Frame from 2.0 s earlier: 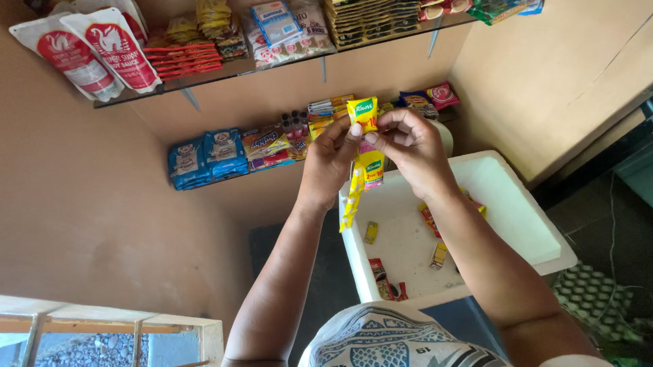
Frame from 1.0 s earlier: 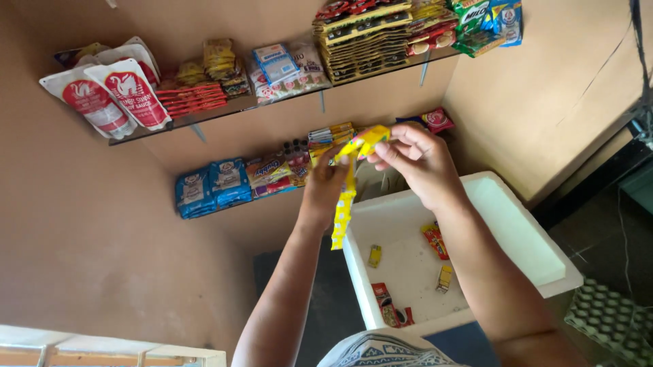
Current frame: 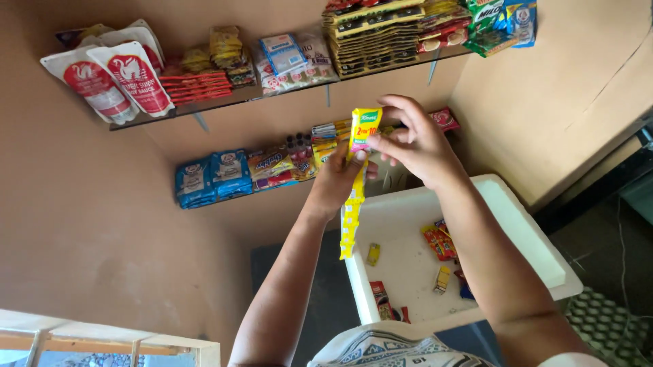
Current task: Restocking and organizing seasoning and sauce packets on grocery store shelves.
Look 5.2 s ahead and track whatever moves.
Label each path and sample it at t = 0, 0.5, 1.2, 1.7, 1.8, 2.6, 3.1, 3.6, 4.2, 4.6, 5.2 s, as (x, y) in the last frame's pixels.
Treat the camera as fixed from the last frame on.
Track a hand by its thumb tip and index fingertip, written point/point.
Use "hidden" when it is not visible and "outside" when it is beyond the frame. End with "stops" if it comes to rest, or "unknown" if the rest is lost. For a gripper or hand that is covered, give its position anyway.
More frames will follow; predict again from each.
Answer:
yellow Knorr sachet strip: (359, 171) (359, 168) (371, 152) (360, 122) (359, 123) (364, 113) (354, 142) (350, 149) (367, 138) (358, 148) (341, 147)
left hand: (364, 151)/(371, 145) (370, 171)/(368, 163) (340, 125)/(369, 129) (349, 110)/(356, 104) (355, 115)/(354, 103) (363, 165)/(355, 144) (330, 132)/(337, 128) (348, 124)/(337, 121) (320, 149)/(340, 165) (321, 139)/(348, 138) (347, 136)/(350, 133)
right hand: (372, 140)/(379, 103) (369, 132)/(366, 116) (373, 119)/(360, 104) (361, 137)/(357, 110) (362, 140)/(359, 112) (369, 93)/(361, 86) (363, 118)/(354, 119) (356, 151)/(350, 140) (369, 123)/(362, 123) (362, 133)/(351, 133) (354, 154)/(351, 137)

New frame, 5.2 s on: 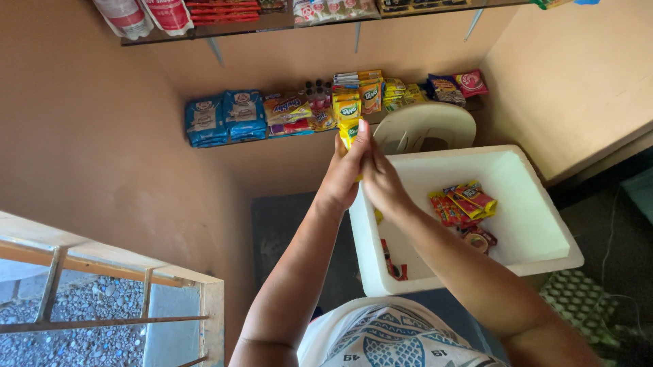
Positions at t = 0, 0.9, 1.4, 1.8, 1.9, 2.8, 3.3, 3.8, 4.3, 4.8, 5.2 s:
yellow Knorr sachet strip: (350, 138) (361, 169) (399, 137) (417, 86) (420, 78) (396, 78) (416, 79) stops
left hand: (360, 129)/(362, 124) (363, 147)/(372, 151) (397, 146)/(391, 141) (416, 90)/(413, 96) (417, 83)/(415, 87) (398, 98)/(399, 86) (394, 99)/(393, 94) (410, 127)/(410, 120) (417, 190)/(413, 186) (442, 212)/(439, 211) (480, 208)/(468, 210)
right hand: (364, 148)/(363, 128) (369, 168)/(359, 157) (408, 141)/(401, 137) (420, 96)/(411, 96) (422, 88)/(414, 87) (394, 88)/(392, 92) (420, 74)/(412, 78) (447, 102)/(425, 108) (452, 173)/(439, 180) (484, 206)/(480, 213) (487, 197)/(491, 186)

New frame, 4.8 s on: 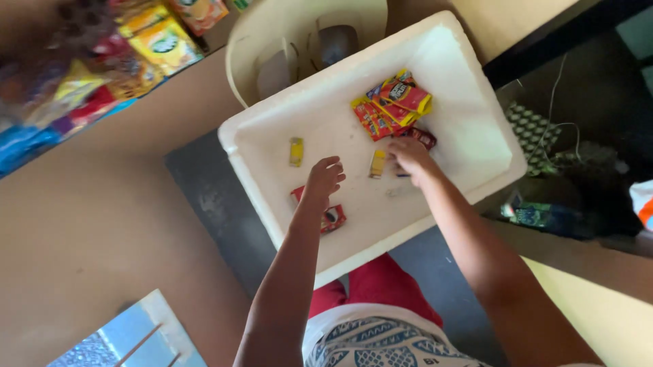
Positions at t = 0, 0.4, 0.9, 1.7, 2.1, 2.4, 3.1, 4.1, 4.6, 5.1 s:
Datu Puti pouch with pale green label: (406, 97) (397, 112) (401, 123) (324, 125) (237, 154) (177, 139) outside hidden hidden hidden
left hand: (341, 166)/(340, 160) (394, 126)/(385, 126) (394, 95)/(382, 101) (295, 125)/(298, 121) (137, 211)/(143, 189) (97, 255)/(73, 204) outside unknown
right hand: (388, 144)/(386, 150) (398, 116)/(401, 99) (413, 99)/(408, 95) (328, 121)/(315, 122) (205, 196)/(193, 179) (112, 193)/(99, 176) outside unknown

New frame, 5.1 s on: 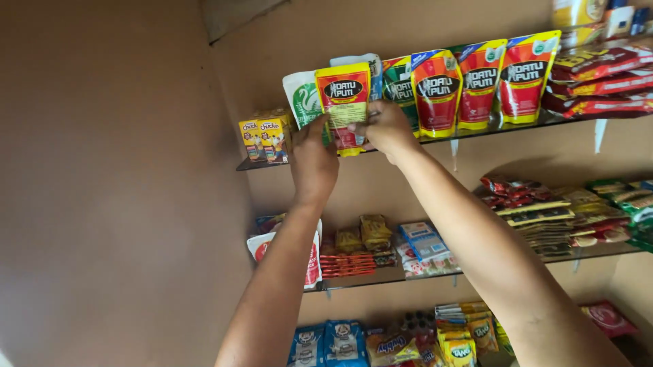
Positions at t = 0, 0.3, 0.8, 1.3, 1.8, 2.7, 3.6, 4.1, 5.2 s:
Datu Puti pouch with pale green label: (345, 106) (341, 110) (339, 108) (333, 111) (333, 109) (329, 109) (326, 112) (329, 108) (324, 103)
left hand: (332, 144)/(325, 115) (332, 148)/(320, 118) (319, 146)/(319, 126) (314, 149)/(315, 131) (307, 153)/(300, 123) (302, 160)/(233, 124) (284, 144)/(229, 126) (287, 144)/(231, 125) (306, 155)/(267, 135)
right hand: (349, 125)/(356, 114) (345, 129)/(361, 109) (345, 147)/(350, 121) (354, 150)/(342, 121) (340, 153)/(342, 125) (345, 146)/(340, 122) (331, 144)/(333, 126) (328, 145)/(329, 126) (360, 162)/(369, 151)

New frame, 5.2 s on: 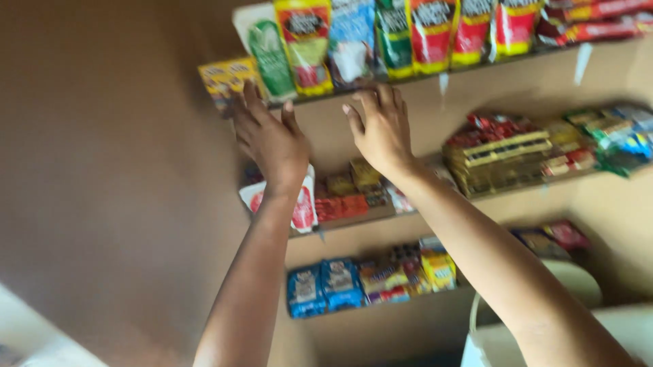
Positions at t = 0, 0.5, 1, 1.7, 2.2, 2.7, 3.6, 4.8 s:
red Datu Puti pouch with blue corner: hidden hidden (598, 282) (590, 333) (592, 352) (594, 343) (559, 290) (366, 40)
left hand: (289, 104)/(245, 81) (384, 153)/(373, 138) (521, 226)/(515, 215) (603, 365)/(605, 364) (600, 359)/(593, 362) (593, 335)/(579, 337) (528, 254)/(540, 273) (345, 95)/(335, 82)
right hand: (347, 110)/(357, 97) (433, 146)/(446, 148) (516, 230)/(513, 231) (615, 340)/(616, 339) (603, 360)/(602, 363) (607, 362)/(593, 346) (551, 308)/(532, 290) (358, 108)/(352, 81)

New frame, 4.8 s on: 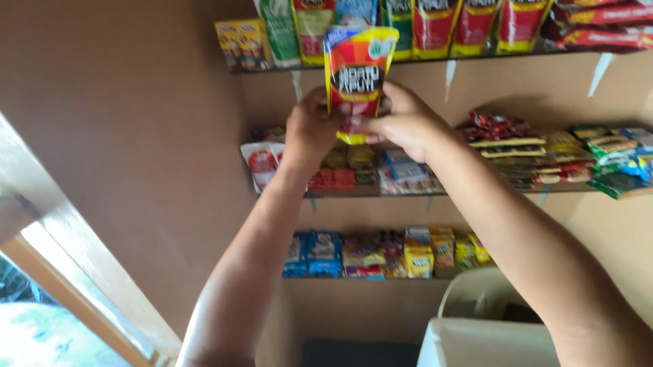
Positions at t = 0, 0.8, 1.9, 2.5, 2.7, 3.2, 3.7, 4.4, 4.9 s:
red Datu Puti pouch with blue corner: (357, 82) (294, 16) (287, 9) (287, 14) (285, 15) (291, 17) (295, 16) (283, 15) hidden
left hand: (348, 108)/(341, 95) (303, 43)/(286, 20) (302, 56)/(305, 10) (302, 61)/(306, 12) (303, 64)/(305, 14) (315, 64)/(310, 14) (316, 65)/(313, 10) (332, 66)/(306, 22) (370, 108)/(355, 68)
right hand: (356, 122)/(356, 97) (309, 51)/(315, 28) (364, 49)/(362, 26) (374, 54)/(381, 33) (372, 56)/(375, 43) (368, 62)/(371, 30) (366, 58)/(370, 28) (366, 57)/(382, 41) (412, 109)/(432, 110)

